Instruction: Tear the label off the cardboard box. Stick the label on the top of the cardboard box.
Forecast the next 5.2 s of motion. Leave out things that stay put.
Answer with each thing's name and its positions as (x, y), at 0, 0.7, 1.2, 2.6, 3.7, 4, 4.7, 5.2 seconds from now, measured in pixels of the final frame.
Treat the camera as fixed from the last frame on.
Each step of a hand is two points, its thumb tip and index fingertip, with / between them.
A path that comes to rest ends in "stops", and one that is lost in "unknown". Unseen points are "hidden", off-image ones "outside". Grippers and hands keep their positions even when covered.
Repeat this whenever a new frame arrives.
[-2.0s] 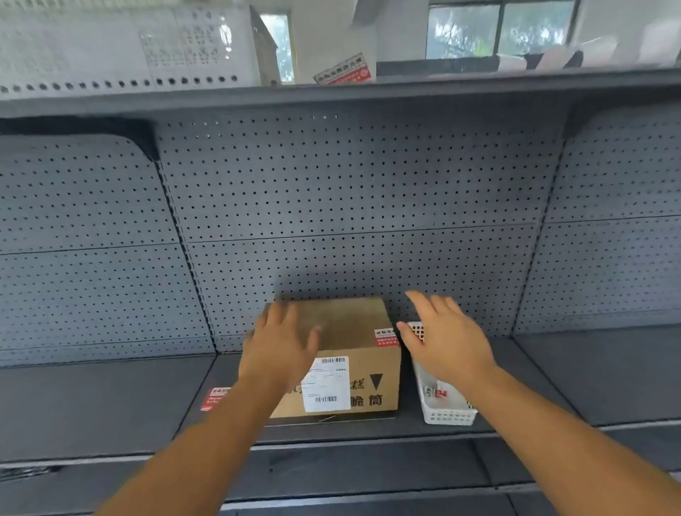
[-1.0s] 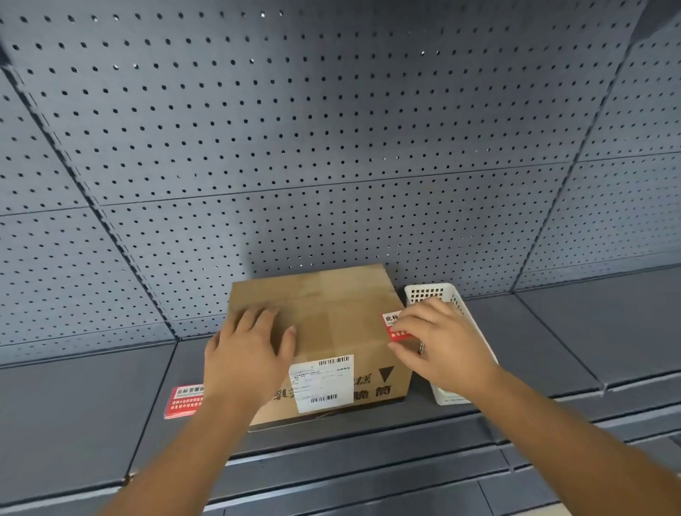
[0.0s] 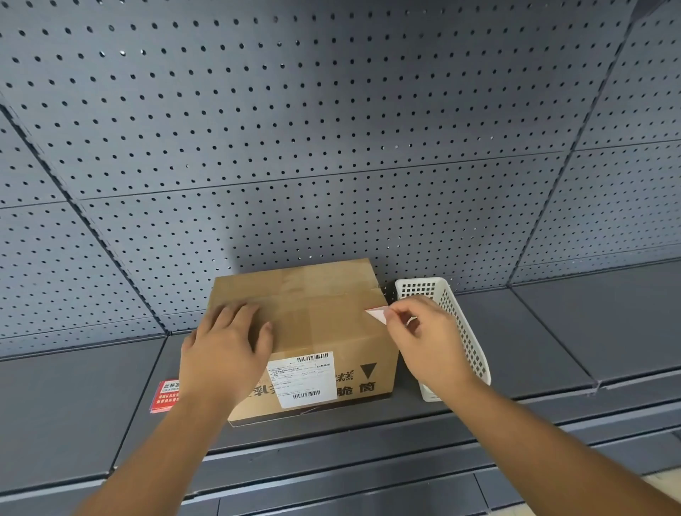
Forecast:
red and white sticker label: (380, 315) (406, 310) (414, 318) (311, 279) (293, 282) (292, 295) (295, 302) (297, 302)
left hand: (266, 326)/(256, 310) (266, 328)/(258, 311) (267, 328)/(257, 311) (297, 282)/(305, 287) (272, 274)/(272, 278) (277, 286)/(269, 283) (276, 294)/(275, 289) (273, 299)/(292, 290)
right hand: (390, 315)/(387, 321) (432, 310)/(423, 313) (443, 320)/(435, 321) (314, 291)/(312, 287) (316, 266)/(334, 286) (313, 277)/(328, 296) (315, 286)/(329, 295) (316, 293)/(299, 288)

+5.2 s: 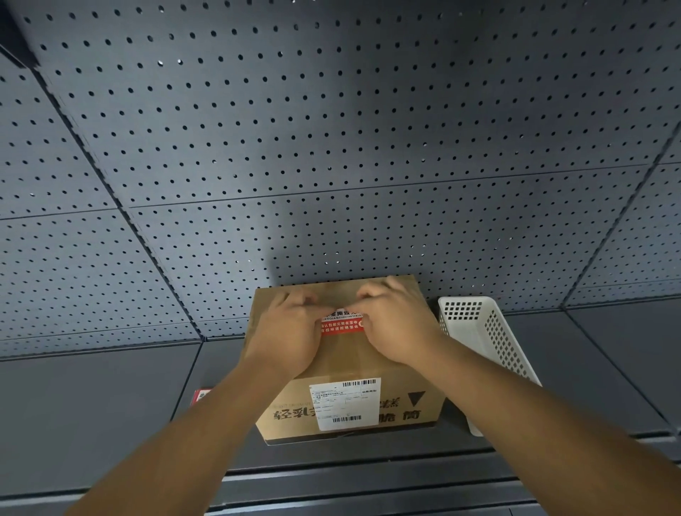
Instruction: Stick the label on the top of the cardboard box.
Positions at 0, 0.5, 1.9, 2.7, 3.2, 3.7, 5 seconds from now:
left hand: (317, 318)/(336, 308) (315, 324)/(320, 315) (345, 383)/(327, 307) (341, 388)/(319, 324) (338, 387)/(308, 339) (337, 381)/(311, 329) outside/(411, 476)
right hand: (362, 313)/(343, 306) (362, 318)/(358, 309) (352, 336)/(350, 302) (364, 349)/(354, 315) (372, 350)/(367, 316) (370, 353)/(367, 315) outside/(557, 475)

